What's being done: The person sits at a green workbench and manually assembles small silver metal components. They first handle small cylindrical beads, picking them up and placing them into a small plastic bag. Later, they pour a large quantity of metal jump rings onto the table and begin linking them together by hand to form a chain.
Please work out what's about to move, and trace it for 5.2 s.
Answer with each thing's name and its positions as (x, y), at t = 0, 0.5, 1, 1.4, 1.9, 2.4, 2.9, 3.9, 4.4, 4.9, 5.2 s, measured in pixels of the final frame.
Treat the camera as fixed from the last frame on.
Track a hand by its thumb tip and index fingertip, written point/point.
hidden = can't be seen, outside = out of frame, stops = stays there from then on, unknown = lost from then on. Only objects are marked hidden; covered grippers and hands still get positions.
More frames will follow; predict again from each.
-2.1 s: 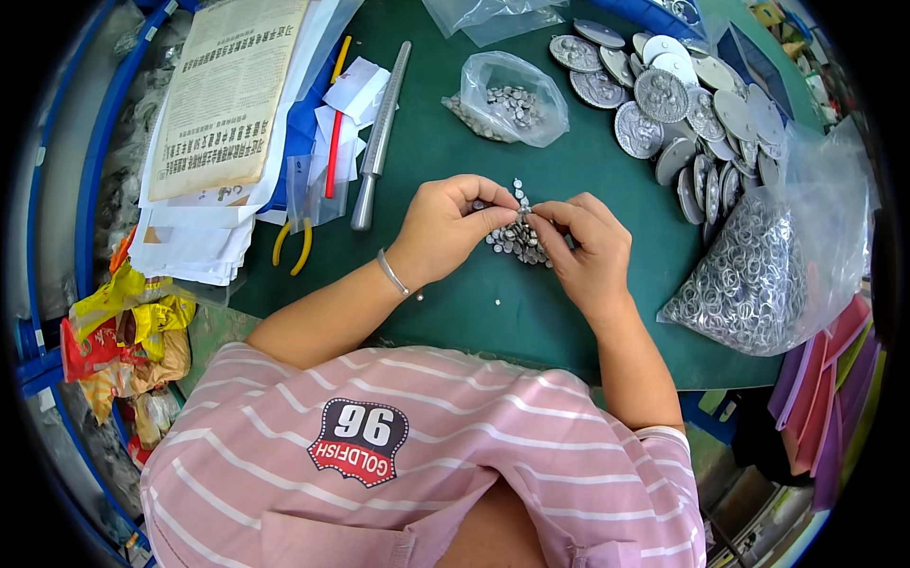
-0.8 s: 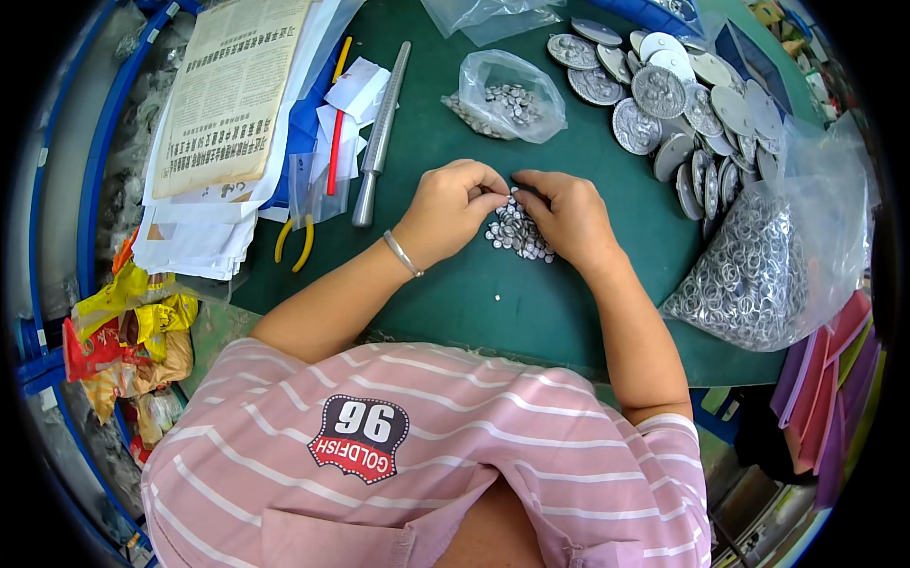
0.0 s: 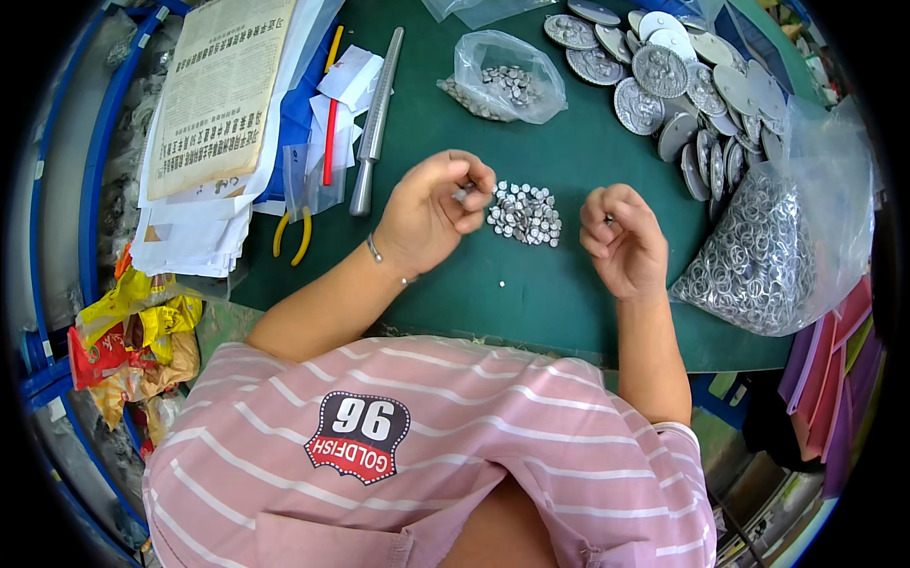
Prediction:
handful of small silver beads: (464, 192) (464, 179) (464, 168) hidden hidden hidden (463, 164) (473, 184) hidden hidden hidden
handful of small silver beads: (609, 219) (559, 222) hidden hidden hidden hidden hidden hidden (603, 228) (621, 263) hidden
left hand: (477, 175)/(486, 164) (498, 201)/(498, 191) (497, 174)/(499, 173) (504, 188)/(499, 180) (512, 185)/(510, 173) (516, 200)/(517, 192) (496, 174)/(494, 168) (515, 205)/(515, 191) (513, 197)/(515, 191) (520, 208)/(520, 201) (522, 216)/(521, 208)
right hand: (603, 201)/(595, 201) (548, 218)/(549, 209) (546, 208)/(544, 205) (547, 192)/(543, 194) (547, 199)/(549, 193) (583, 204)/(579, 200) (544, 191)/(539, 183) (557, 205)/(554, 196) (564, 224)/(560, 215) (611, 233)/(611, 243) (572, 221)/(572, 212)

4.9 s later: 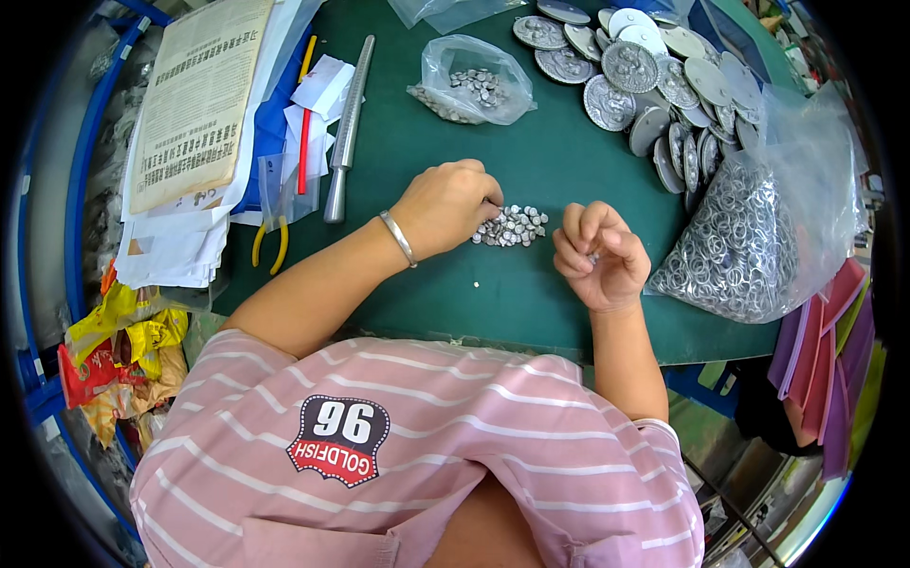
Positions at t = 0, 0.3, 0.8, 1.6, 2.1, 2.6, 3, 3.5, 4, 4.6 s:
handful of small silver beads: (593, 257) hidden hidden (587, 246) (587, 231) (586, 216) (583, 223) (579, 232) (587, 235) (596, 239)
left hand: (491, 208)/(492, 202) (493, 216)/(492, 208) (493, 220)/(494, 213) (498, 208)/(502, 197) (498, 215)/(498, 207) (477, 187)/(479, 178) (482, 202)/(482, 196) (482, 200)/(483, 203) (491, 210)/(495, 202) (447, 193)/(449, 190)
right hand: (581, 228)/(582, 238) (544, 218)/(544, 210) (538, 230)/(537, 221) (566, 216)/(560, 215) (517, 217)/(517, 206) (554, 193)/(550, 190) (513, 210)/(509, 199) (559, 221)/(558, 218) (533, 223)/(527, 213) (574, 221)/(571, 216)

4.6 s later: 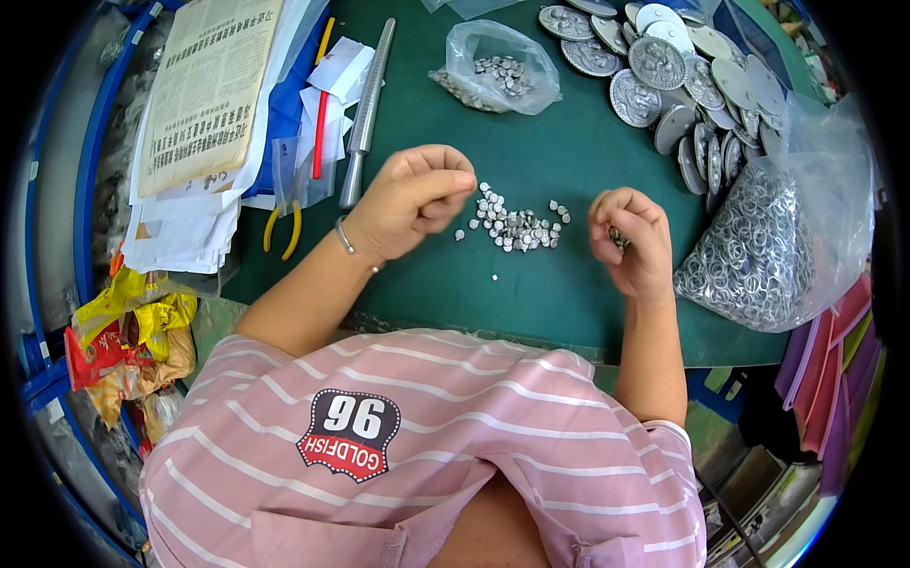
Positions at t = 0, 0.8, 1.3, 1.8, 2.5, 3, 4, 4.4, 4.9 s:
pile of small silver beads: (518, 224) (518, 224) (518, 224) (518, 224) (518, 224) (518, 224) (531, 179) (524, 186) (524, 186)
handful of small silver beads: hidden hidden hidden (464, 217) (476, 220) (503, 71) hidden hidden hidden
handful of small silver beads: (619, 237) hidden hidden (594, 238) (611, 244) (564, 75) hidden hidden hidden
left hand: (470, 182)/(472, 180) (470, 234)/(461, 231) (470, 218)/(466, 209) (501, 232)/(496, 226) (504, 224)/(496, 192) (481, 9)/(494, 10) (515, 195)/(521, 167) (501, 208)/(509, 196) (505, 219)/(507, 209)
right hand: (598, 217)/(595, 213) (589, 213)/(589, 211) (568, 219)/(569, 210) (584, 241)/(585, 236) (579, 240)/(581, 233) (608, 32)/(591, 53) (539, 186)/(541, 166) (552, 216)/(555, 205) (553, 222)/(548, 210)

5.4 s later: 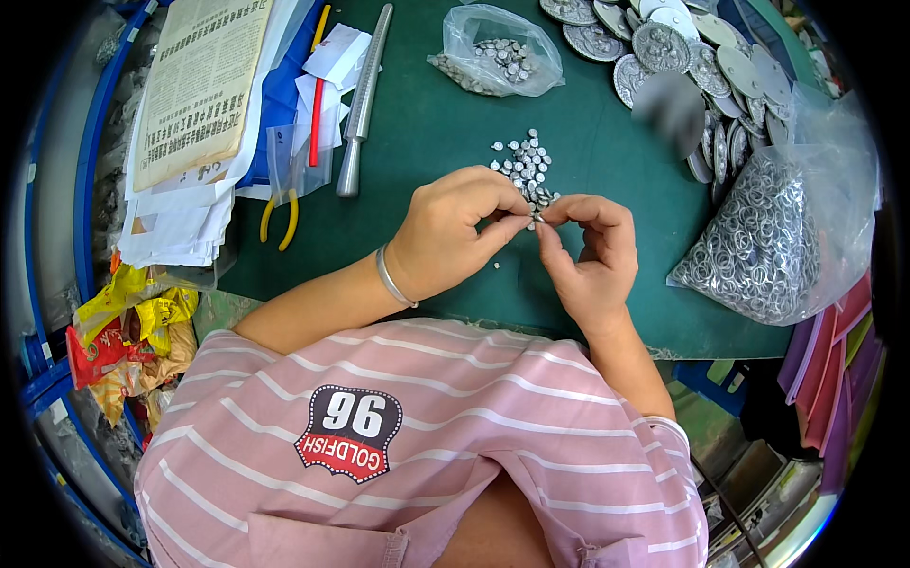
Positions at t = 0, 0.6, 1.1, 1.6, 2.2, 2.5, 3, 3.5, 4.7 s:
handful of small silver beads: hidden (564, 236) hidden hidden (591, 222) hidden hidden hidden hidden
left hand: (515, 219)/(518, 208) (514, 212)/(516, 199) (494, 201)/(494, 192) (515, 217)/(515, 209) (509, 220)/(509, 207) (495, 204)/(493, 194) (491, 210)/(489, 202) (491, 206)/(488, 196) (495, 183)/(500, 184)
right hand: (542, 226)/(565, 207) (561, 247)/(590, 231) (556, 218)/(557, 211) (545, 224)/(550, 215) (567, 229)/(572, 209) (534, 232)/(531, 224) (533, 244)/(535, 233) (533, 216)/(542, 216) (529, 203)/(529, 199)

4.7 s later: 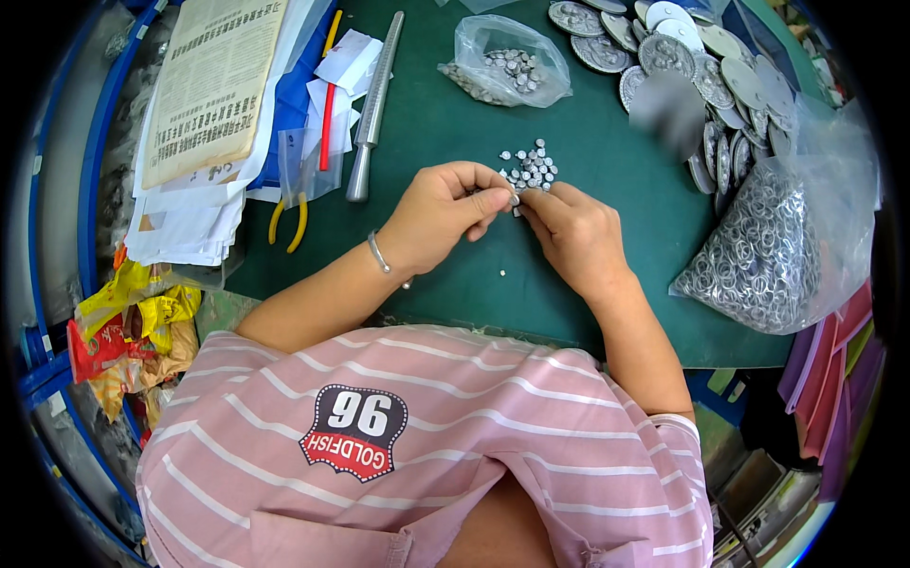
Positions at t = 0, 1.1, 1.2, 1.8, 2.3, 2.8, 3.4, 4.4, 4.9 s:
left hand: (503, 191)/(508, 192) (494, 208)/(490, 197) (495, 208)/(491, 198) (483, 178)/(492, 169) (486, 190)/(486, 177) (505, 218)/(502, 210) (515, 223)/(512, 212) (508, 182)/(504, 172) (499, 205)/(499, 189)
right hand: (536, 212)/(536, 208) (524, 207)/(536, 206) (525, 208)/(538, 207) (558, 207)/(551, 208) (514, 200)/(522, 198) (532, 231)/(533, 215) (545, 228)/(548, 223) (554, 199)/(559, 194) (559, 207)/(561, 199)

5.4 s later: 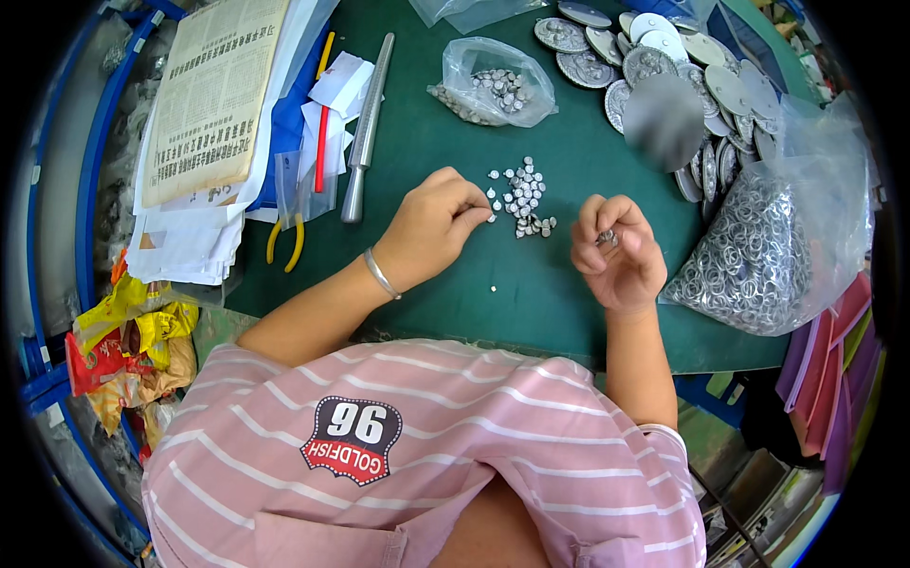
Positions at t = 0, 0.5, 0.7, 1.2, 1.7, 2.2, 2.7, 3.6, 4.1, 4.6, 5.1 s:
handful of small silver beads: (607, 237) (556, 218) (582, 234) (546, 230) hidden hidden hidden hidden hidden hidden hidden
left hand: (483, 210)/(482, 204) (493, 212)/(496, 202) (497, 222)/(499, 214) (489, 212)/(491, 202) (522, 172)/(536, 160) (458, 145)/(467, 129) (495, 190)/(497, 178) (487, 191)/(498, 182) (503, 180)/(505, 177) (496, 192)/(497, 175) (509, 182)/(512, 177)
right hand: (600, 230)/(598, 226) (540, 220)/(539, 208) (540, 232)/(538, 219) (564, 193)/(550, 201) (524, 153)/(493, 152) (518, 49)/(494, 35) (539, 165)/(530, 156) (570, 211)/(567, 196) (557, 199)/(555, 189) (597, 211)/(593, 200) (537, 197)/(540, 195)

